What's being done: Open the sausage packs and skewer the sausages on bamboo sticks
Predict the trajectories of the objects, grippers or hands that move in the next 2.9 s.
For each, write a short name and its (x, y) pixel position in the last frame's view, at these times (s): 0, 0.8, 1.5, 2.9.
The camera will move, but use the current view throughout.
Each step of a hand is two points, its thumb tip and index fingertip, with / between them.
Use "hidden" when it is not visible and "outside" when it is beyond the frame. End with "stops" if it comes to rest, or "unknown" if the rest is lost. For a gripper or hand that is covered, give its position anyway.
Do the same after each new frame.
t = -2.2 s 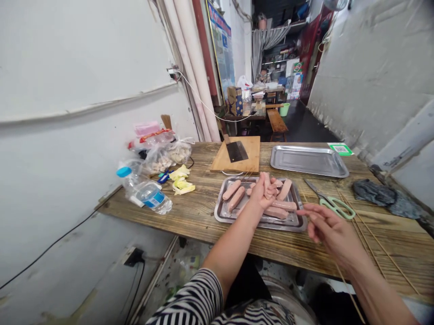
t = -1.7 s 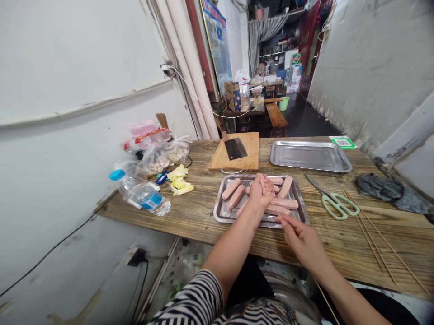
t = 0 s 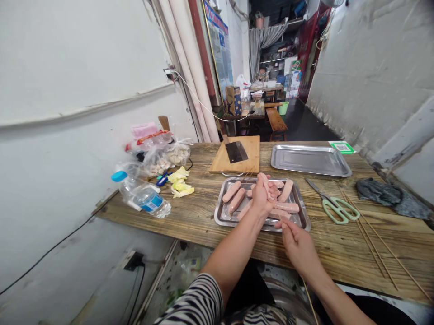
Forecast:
bamboo skewer: (295, 255) (284, 253) (290, 263) (282, 248)
right hand: (280, 224)/(273, 226) (276, 211)/(267, 215) (279, 224)/(269, 227) (276, 217)/(267, 221)

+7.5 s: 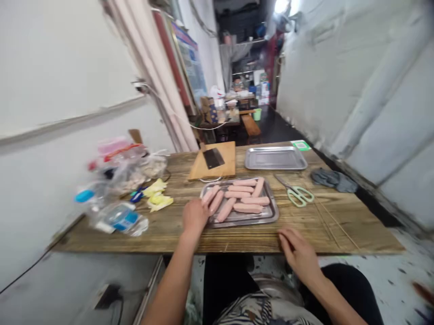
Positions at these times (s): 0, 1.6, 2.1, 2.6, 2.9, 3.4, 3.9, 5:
pink sausage: (248, 208) (245, 180) (242, 182) stops
bamboo skewer: (338, 225) (344, 212) (271, 223) (259, 222) (259, 221) (258, 220) (259, 221) (254, 219)
left hand: (206, 203)/(204, 203) (238, 174)/(242, 175) (236, 171)/(243, 171) (234, 174)/(240, 176) (234, 174)/(241, 175) stops
right hand: (285, 239)/(279, 234) (340, 222)/(347, 220) (281, 235)/(276, 219) (272, 240)/(267, 226) (271, 239)/(267, 225) (270, 238)/(266, 226) (270, 239)/(265, 225) (259, 227)/(254, 220)

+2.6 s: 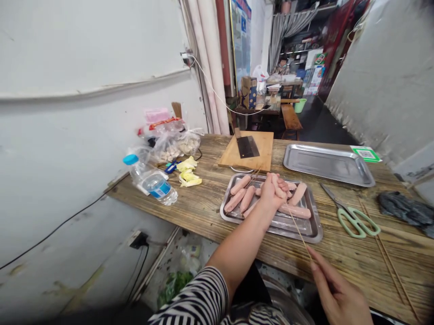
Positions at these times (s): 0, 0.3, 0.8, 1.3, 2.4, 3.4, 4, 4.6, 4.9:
pink sausage: (278, 187) (278, 187) (278, 186) (279, 186) (282, 187) (285, 187) (289, 191) stops
bamboo skewer: (305, 246) (305, 245) (304, 243) (303, 244) (298, 239) (300, 241) (300, 239) (304, 236) (303, 235)
left hand: (270, 172)/(278, 175) (270, 172)/(279, 175) (270, 172)/(280, 175) (270, 171)/(281, 174) (273, 170)/(286, 176) (278, 171)/(291, 177) (285, 172)/(292, 179) (285, 172)/(295, 179) (286, 172)/(296, 180)
right hand: (312, 269)/(306, 248) (312, 268)/(306, 248) (311, 266)/(305, 248) (308, 266)/(302, 245) (297, 247)/(288, 234) (297, 240)/(287, 227) (297, 250)/(290, 235) (294, 248)/(290, 234) (294, 243)/(288, 230)

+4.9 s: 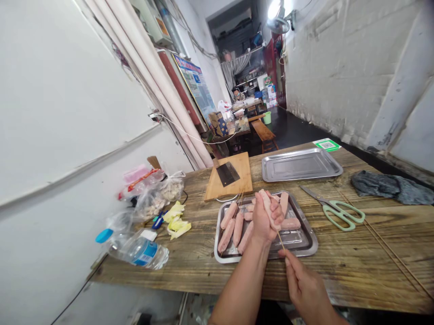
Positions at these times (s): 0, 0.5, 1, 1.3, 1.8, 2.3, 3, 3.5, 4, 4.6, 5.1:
bamboo skewer: (285, 255) (285, 250) (284, 247) (284, 245) (286, 243) (288, 239) (289, 240) (288, 246) (284, 245) (281, 245) (279, 241)
left hand: (257, 192)/(269, 195) (258, 191)/(270, 196) (258, 192)/(271, 196) (259, 192)/(273, 198) (263, 194)/(274, 202) (265, 194)/(274, 200) (262, 191)/(263, 188) (250, 193)/(267, 197) stops
right hand: (289, 264)/(281, 251) (285, 257)/(277, 247) (284, 249)/(276, 242) (282, 247)/(277, 238) (284, 244)/(280, 237) (284, 240)/(282, 234) (287, 246)/(285, 239) (289, 261)/(286, 264) (286, 263)/(280, 264) (283, 260)/(277, 260) (282, 248)/(277, 249)

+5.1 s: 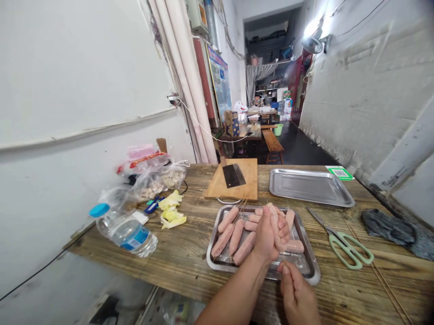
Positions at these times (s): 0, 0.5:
pink sausage: (275, 227) (289, 221)
bamboo skewer: (281, 263) (302, 258)
left hand: (265, 205)/(279, 213) (286, 213)/(289, 209)
right hand: (285, 272)/(277, 270) (302, 260)/(296, 256)

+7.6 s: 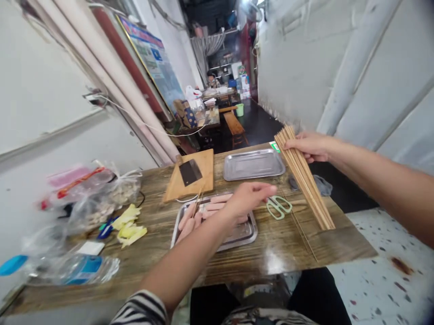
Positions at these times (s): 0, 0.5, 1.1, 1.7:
bundle of bamboo skewers: (304, 177) (319, 211) (298, 213) (290, 208)
left hand: (276, 190)/(277, 193) (342, 235)/(326, 231) (318, 241)/(304, 236) (309, 232)/(295, 235)
right hand: (282, 148)/(291, 151) (294, 173)/(309, 180) (298, 203)/(303, 210) (292, 191)/(292, 199)

